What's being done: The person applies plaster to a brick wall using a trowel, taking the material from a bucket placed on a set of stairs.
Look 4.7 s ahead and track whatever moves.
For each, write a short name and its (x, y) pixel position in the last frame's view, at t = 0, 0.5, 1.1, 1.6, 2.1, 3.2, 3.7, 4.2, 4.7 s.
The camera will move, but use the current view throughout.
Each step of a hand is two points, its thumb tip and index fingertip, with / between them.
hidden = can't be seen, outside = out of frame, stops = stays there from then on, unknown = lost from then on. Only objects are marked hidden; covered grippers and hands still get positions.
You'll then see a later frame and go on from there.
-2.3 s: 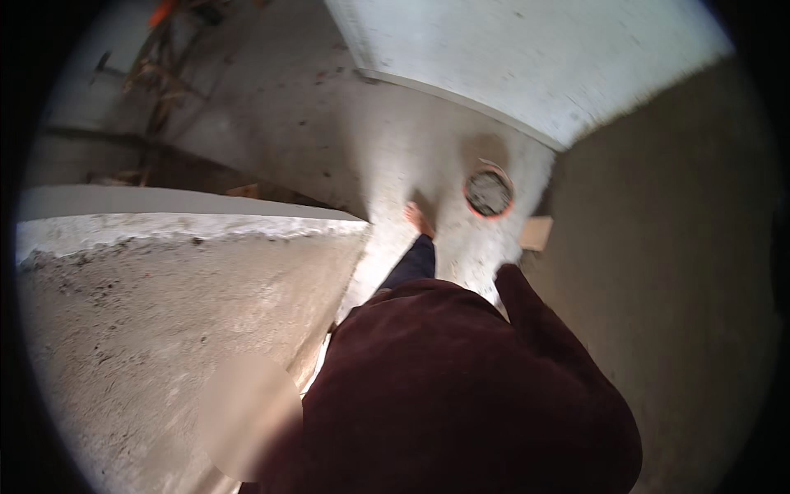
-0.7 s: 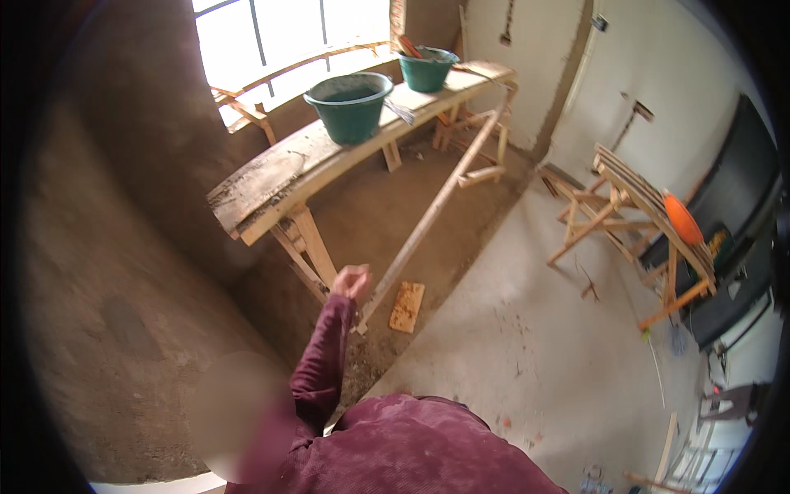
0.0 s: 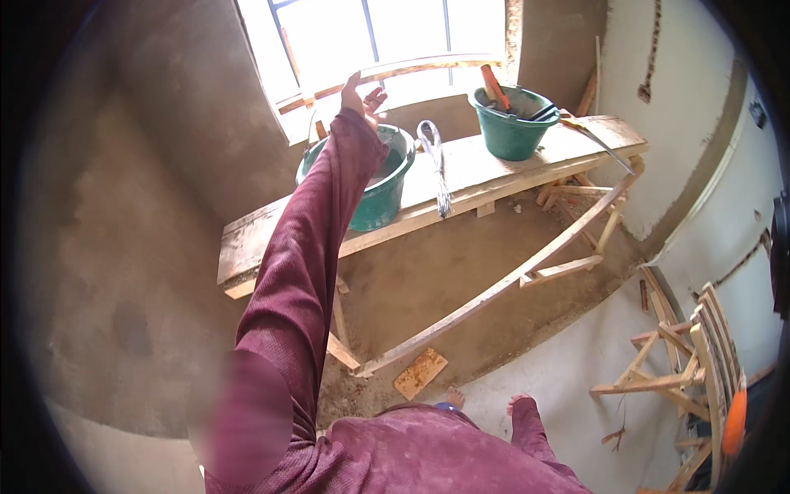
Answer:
green plastic bucket with wire handle: (367, 179) (367, 202) (314, 460) outside outside outside (209, 443) (185, 386) (186, 367)
left hand: (340, 73)/(352, 83) (264, 116)/(298, 129) (220, 470)/(248, 474) outside outside outside (178, 434)/(184, 442) (155, 371)/(161, 381) (145, 345)/(149, 354)
right hand: (503, 402)/(500, 409) (469, 350)/(471, 356) (365, 402)/(370, 405) (375, 418)/(382, 420) (288, 466)/(294, 466) (246, 407)/(249, 406) (169, 352)/(172, 355) (171, 343)/(175, 345) (179, 352)/(184, 355)

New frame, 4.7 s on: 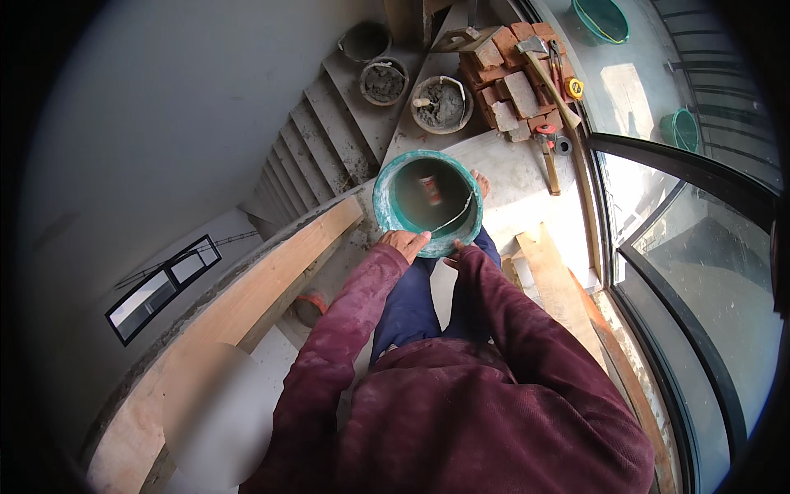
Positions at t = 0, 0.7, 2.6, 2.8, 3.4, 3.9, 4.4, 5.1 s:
green plastic bucket with wire handle: (427, 203) (452, 155) (426, 151) (397, 142) (365, 114) (425, 158) (514, 199) (537, 211)
left hand: (428, 235)/(412, 250) (462, 159)/(449, 171) (431, 156)/(420, 171) (403, 145)/(395, 155) (364, 117)/(358, 129) (447, 168)/(438, 189) (526, 236)/(514, 224) (425, 291)/(426, 268)
right hand: (455, 241)/(454, 240) (471, 196)/(469, 201) (446, 191)/(444, 193) (418, 181)/(414, 184) (386, 142)/(386, 147) (474, 198)/(472, 203) (531, 217)/(521, 217) (549, 228)/(548, 232)

